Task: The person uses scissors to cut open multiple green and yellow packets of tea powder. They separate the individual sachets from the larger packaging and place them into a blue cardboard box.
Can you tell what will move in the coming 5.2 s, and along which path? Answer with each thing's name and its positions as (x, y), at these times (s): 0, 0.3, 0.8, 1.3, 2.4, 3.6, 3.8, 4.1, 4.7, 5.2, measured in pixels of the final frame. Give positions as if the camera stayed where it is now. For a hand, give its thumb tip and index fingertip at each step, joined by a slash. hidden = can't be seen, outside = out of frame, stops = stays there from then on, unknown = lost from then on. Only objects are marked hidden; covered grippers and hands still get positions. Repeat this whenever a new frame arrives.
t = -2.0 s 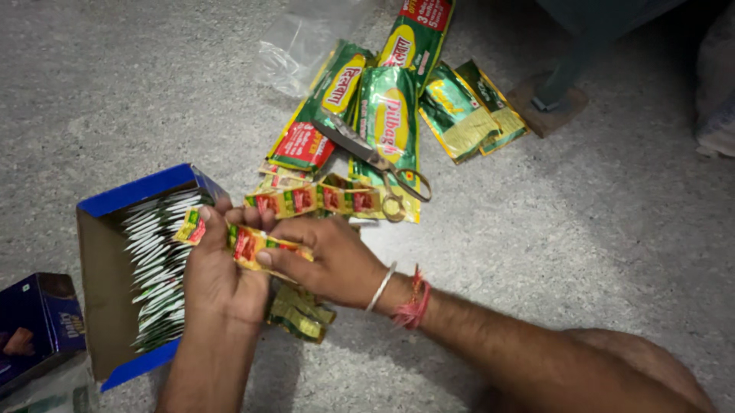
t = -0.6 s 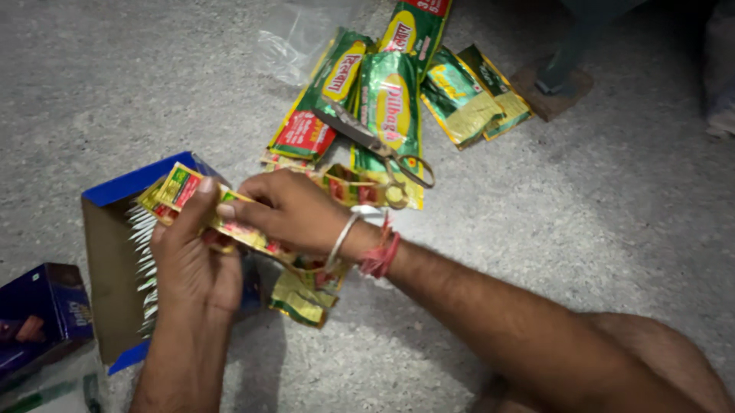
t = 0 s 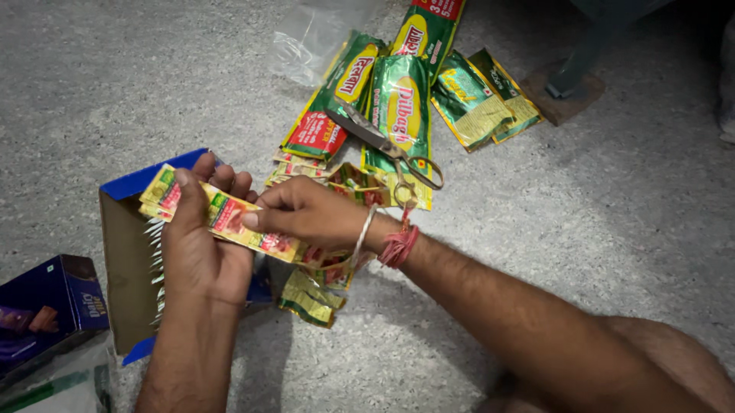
long strip of yellow-red sachets: (273, 242) (274, 248) (265, 253) (292, 221) (279, 230) (268, 251) (272, 252) (282, 266) (338, 216) (273, 218)
stack of yellow-red sachets: (172, 210) (169, 211) (162, 217) (233, 216) (185, 203) (175, 217) (171, 218) (169, 220) (160, 222) (210, 204)
cut-open green and gold pouch: (312, 294) (312, 294) (312, 294) (312, 294) (320, 311) (325, 327) (323, 313) stops
left hand: (179, 175)/(209, 164) (181, 179)/(202, 171) (148, 175)/(156, 171) (217, 162)/(249, 179) (217, 167)/(218, 159) (170, 185)/(179, 173) (163, 191)/(175, 181) (167, 194)/(176, 181) (160, 199)/(171, 185) (197, 172)/(227, 174)
right hand: (247, 223)/(268, 243) (240, 226)/(271, 246) (233, 232)/(257, 238) (257, 168)/(272, 188) (238, 208)/(276, 221) (226, 224)/(247, 238) (225, 227)/(244, 228) (225, 240)/(240, 229) (219, 252)/(240, 236) (255, 168)/(258, 179)

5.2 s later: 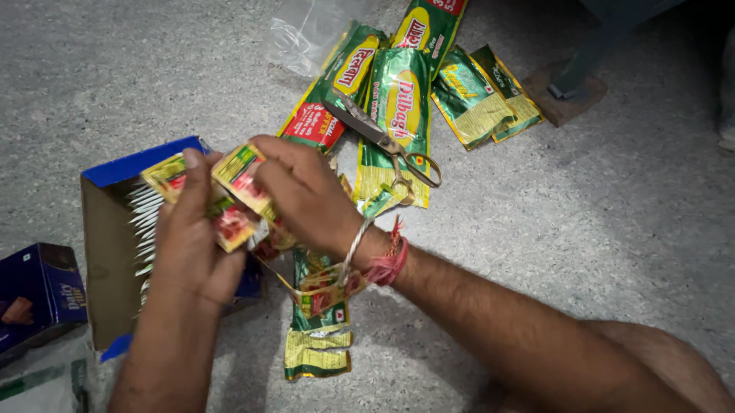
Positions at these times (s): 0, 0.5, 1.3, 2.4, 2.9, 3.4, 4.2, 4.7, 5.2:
long strip of yellow-red sachets: (266, 218) (257, 194) (233, 229) (227, 232) (221, 232) (235, 192) (268, 239) (266, 252) (245, 260)
stack of yellow-red sachets: (201, 201) (169, 200) (157, 208) (158, 218) (155, 216) (188, 195) (158, 210) (153, 212) (150, 210)
cut-open green and gold pouch: (318, 315) (318, 315) (313, 314) (282, 319) stops
left hand: (188, 167)/(220, 170) (183, 153)/(194, 153) (170, 167)/(183, 159) (168, 187)/(181, 183) (169, 191)/(180, 181) (203, 166)/(214, 155) (183, 168)/(183, 165) (156, 173)/(180, 166) (158, 177)/(174, 172)
right hand: (249, 166)/(251, 177) (239, 175)/(258, 195) (213, 210)/(226, 227) (204, 234)/(225, 225) (202, 242)/(232, 232) (204, 191)/(202, 175) (230, 211)/(253, 231) (213, 215)/(248, 237) (200, 229)/(222, 236)

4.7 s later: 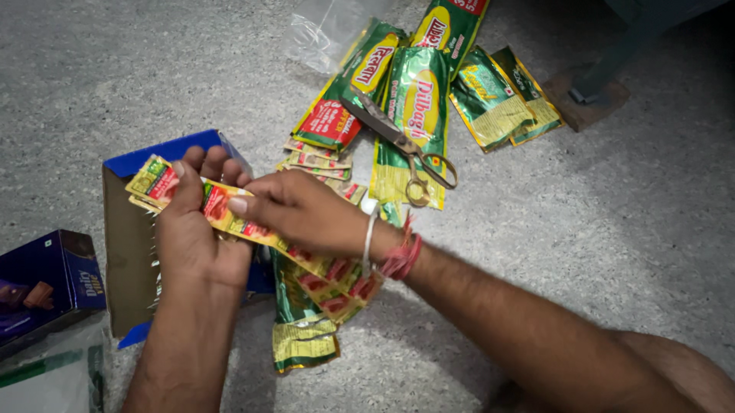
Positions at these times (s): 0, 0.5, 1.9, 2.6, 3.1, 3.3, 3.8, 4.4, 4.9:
long strip of yellow-red sachets: (281, 244) (260, 251) (306, 256) (269, 227) (254, 239) (250, 241) (248, 219) (305, 216) (271, 228)
stack of yellow-red sachets: (172, 201) (169, 199) (212, 189) (164, 197) (161, 191) (163, 195) (159, 201) (245, 195) (173, 192)
left hand: (177, 163)/(199, 157) (178, 167)/(193, 163) (188, 148)/(231, 157) (186, 156)/(191, 152) (175, 161)/(184, 150) (179, 167)/(188, 157) (168, 174)/(176, 166) (282, 172)/(283, 170) (210, 163)/(201, 154)
right hand: (232, 205)/(264, 229) (221, 218)/(240, 227) (240, 159)/(234, 162) (235, 207)/(257, 223) (224, 215)/(251, 229) (218, 218)/(241, 232) (216, 228)/(241, 225) (270, 132)/(250, 129) (233, 196)/(266, 215)

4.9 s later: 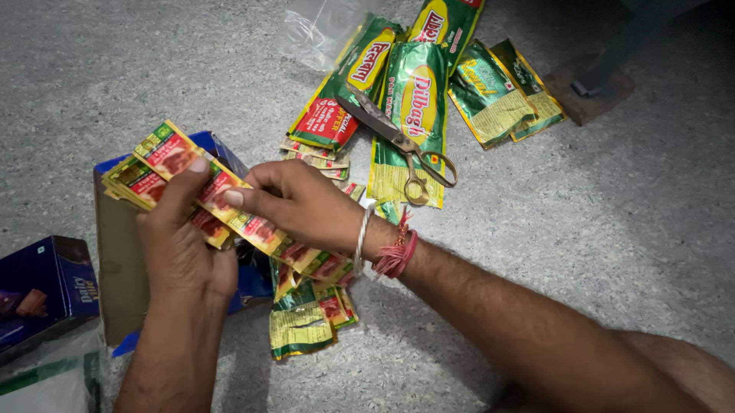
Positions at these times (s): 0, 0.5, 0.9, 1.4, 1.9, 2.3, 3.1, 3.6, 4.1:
long strip of yellow-red sachets: (264, 232) (251, 240) (238, 244) (231, 244) (239, 218) (226, 215) (217, 218) (277, 224) (252, 202)
stack of yellow-red sachets: (161, 197) (152, 196) (157, 198) (161, 201) (157, 193) (167, 203) (155, 213) (177, 201) (166, 195)
left hand: (198, 166)/(189, 156) (188, 161)/(188, 147) (179, 170)/(193, 165) (186, 177)/(194, 172) (178, 171)/(188, 165) (188, 178)/(197, 175) (170, 191)/(182, 187) (174, 157)/(194, 166) (186, 154)/(183, 143)
right hand: (223, 200)/(259, 218) (219, 211)/(235, 234) (212, 222)/(236, 228) (205, 228)/(227, 224) (205, 238)/(233, 228) (207, 240)/(220, 203) (204, 241)/(228, 221) (223, 159)/(235, 180) (226, 167)/(246, 186)

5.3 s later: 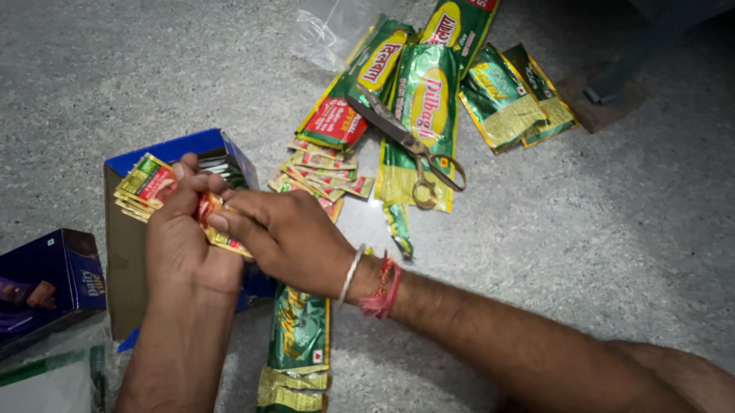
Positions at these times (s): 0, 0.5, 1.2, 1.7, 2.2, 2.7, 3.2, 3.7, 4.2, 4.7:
long strip of yellow-red sachets: (235, 242) (221, 230) (240, 189) (255, 181) (245, 203) (249, 236) (241, 240) (238, 251) (251, 231) (314, 224)
stack of yellow-red sachets: (163, 197) (161, 201) (200, 189) (193, 180) (184, 197) (174, 192) (162, 189) (163, 191) (153, 208) (264, 194)
left hand: (182, 166)/(192, 160) (190, 171)/(187, 168) (187, 161)/(214, 169) (233, 158)/(223, 135) (213, 162)/(211, 155) (198, 163)/(200, 155) (191, 163)/(195, 155) (186, 168)/(198, 162) (156, 181)/(175, 185) (300, 185)/(299, 166)
right hand: (214, 224)/(230, 227) (215, 228)/(231, 223) (220, 176)/(231, 181) (257, 148)/(257, 163) (226, 169)/(253, 196) (224, 206)/(253, 234) (219, 211)/(249, 229) (216, 219)/(233, 227) (214, 240)/(238, 223) (290, 114)/(294, 149)

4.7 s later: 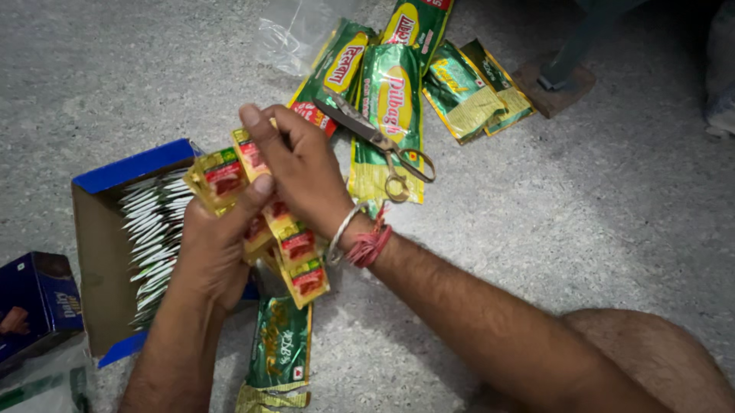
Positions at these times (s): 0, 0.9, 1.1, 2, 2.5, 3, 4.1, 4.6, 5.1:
long strip of yellow-red sachets: (281, 220) (206, 222) (208, 221) (206, 242) (242, 234) (249, 203) (226, 236) (230, 244) (218, 255)
stack of yellow-red sachets: (230, 195) (124, 191) (123, 195) (123, 200) (153, 192) (187, 197) (116, 202) (119, 199) (108, 211)
left hand: (264, 184)/(263, 166) (170, 168)/(157, 151) (164, 167)/(152, 153) (151, 177)/(156, 176) (172, 174)/(174, 167) (219, 172)/(216, 153) (147, 166)/(139, 154) (161, 167)/(152, 152) (144, 178)/(144, 171)
right hand: (247, 116)/(257, 150) (199, 203)/(238, 221) (196, 204)/(214, 219) (183, 214)/(193, 219) (191, 177)/(220, 200) (232, 133)/(236, 171) (194, 202)/(212, 223) (185, 217)/(227, 241) (171, 216)/(199, 233)

